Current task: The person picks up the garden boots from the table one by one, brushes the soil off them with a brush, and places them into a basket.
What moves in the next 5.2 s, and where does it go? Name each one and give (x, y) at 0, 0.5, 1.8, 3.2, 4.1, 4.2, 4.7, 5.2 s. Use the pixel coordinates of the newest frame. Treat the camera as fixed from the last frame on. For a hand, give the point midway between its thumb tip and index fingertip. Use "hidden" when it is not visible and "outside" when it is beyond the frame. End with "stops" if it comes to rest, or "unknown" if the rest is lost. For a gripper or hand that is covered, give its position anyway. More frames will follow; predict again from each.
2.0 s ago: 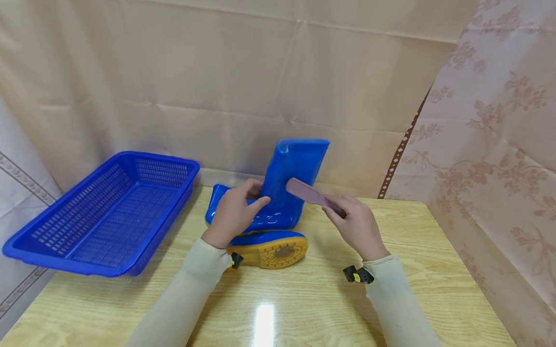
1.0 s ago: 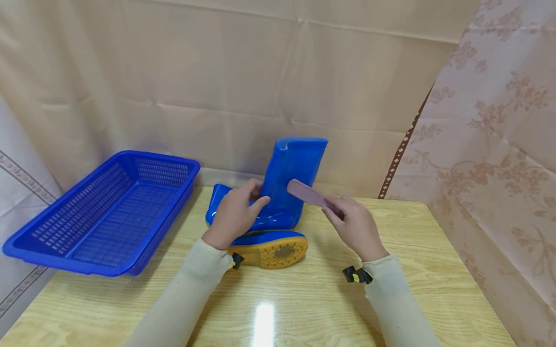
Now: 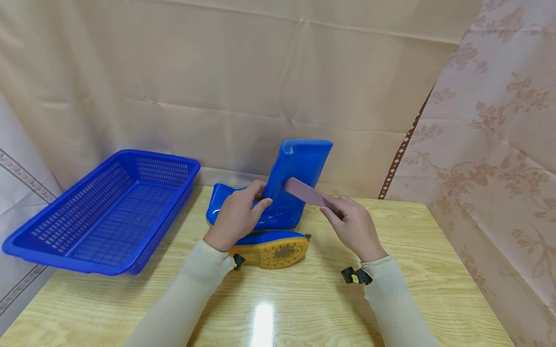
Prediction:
blue rubber boot with yellow sole: (281, 195) (278, 192) (276, 192) (278, 191) (283, 184) (282, 181) (263, 163) (202, 145)
pink scrubbing brush: (312, 196) (317, 200) (318, 204) (324, 187) (349, 177) (348, 176) (343, 180) (337, 189)
left hand: (272, 195) (269, 194) (267, 192) (268, 191) (267, 179) (265, 176) (244, 158) (185, 141)
right hand: (322, 203) (324, 207) (326, 210) (332, 206) (351, 197) (350, 197) (347, 202) (343, 207)

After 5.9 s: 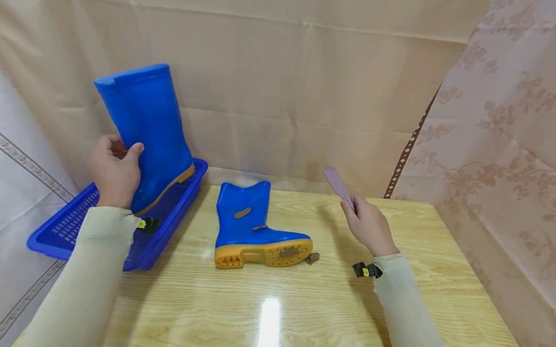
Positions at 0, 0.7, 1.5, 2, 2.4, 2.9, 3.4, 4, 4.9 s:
blue rubber boot with yellow sole: (156, 145) (135, 161) (129, 166) (133, 164) (125, 169) stops
blue rubber boot with mud patches: (248, 227) (248, 227) (248, 227) (248, 227) (248, 227) (248, 227) (247, 227) (250, 217) (263, 197)
left hand: (136, 140) (110, 160) (106, 165) (109, 161) (148, 143) (218, 201) (225, 208) (231, 185) (237, 174)

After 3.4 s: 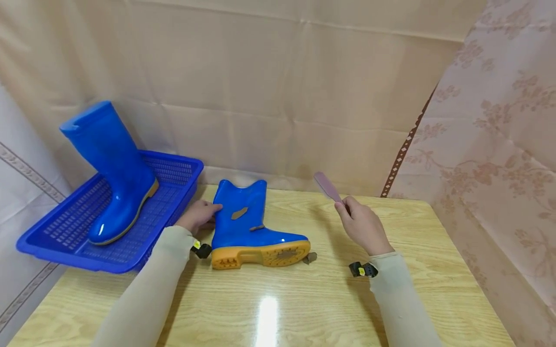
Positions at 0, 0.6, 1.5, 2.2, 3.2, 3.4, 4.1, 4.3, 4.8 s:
blue rubber boot with mud patches: (244, 227) (247, 217) (260, 197) (259, 199) (262, 193) stops
pink scrubbing brush: (331, 191) (332, 191) (333, 191) (332, 193) (336, 186) (326, 196) (299, 212) (299, 213) (297, 218)
left hand: (221, 207) (228, 185) (234, 174) (238, 186) (240, 181) (237, 185) (234, 185) (233, 182) (231, 177)
right hand: (338, 209) (339, 209) (339, 209) (339, 209) (342, 204) (336, 209) (308, 215) (308, 217) (308, 221)

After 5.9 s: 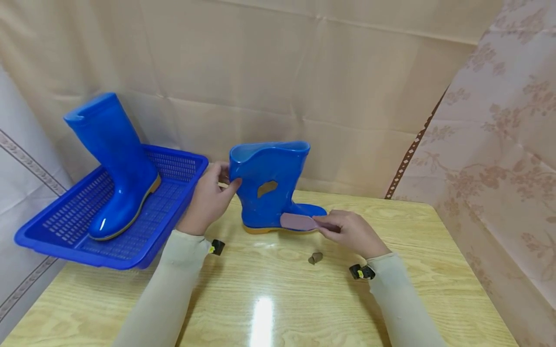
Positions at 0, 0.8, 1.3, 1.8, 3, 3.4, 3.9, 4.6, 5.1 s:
pink scrubbing brush: (308, 224) (309, 225) (311, 225) (307, 221) (307, 225) (311, 227) (310, 222) (311, 216) (303, 206)
left hand: (239, 173) (239, 174) (239, 172) (238, 174) (235, 174) (236, 175) (244, 185) (243, 179) (241, 179)
right hand: (316, 227) (318, 229) (320, 228) (317, 225) (316, 227) (319, 231) (320, 226) (322, 223) (316, 215)

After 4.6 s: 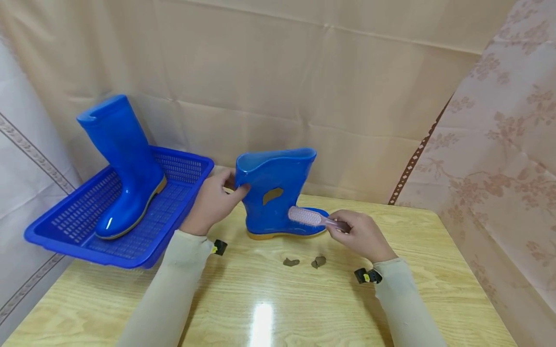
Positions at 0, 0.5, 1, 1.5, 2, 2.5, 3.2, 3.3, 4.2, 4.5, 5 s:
pink scrubbing brush: (315, 219) (307, 209) (298, 194) (299, 196) (297, 196) (295, 200) (298, 194) (300, 194) (299, 195) (299, 194) (297, 205)
right hand: (327, 226) (320, 219) (309, 207) (309, 204) (307, 204) (304, 207) (308, 202) (309, 201) (308, 203) (309, 202) (306, 210)

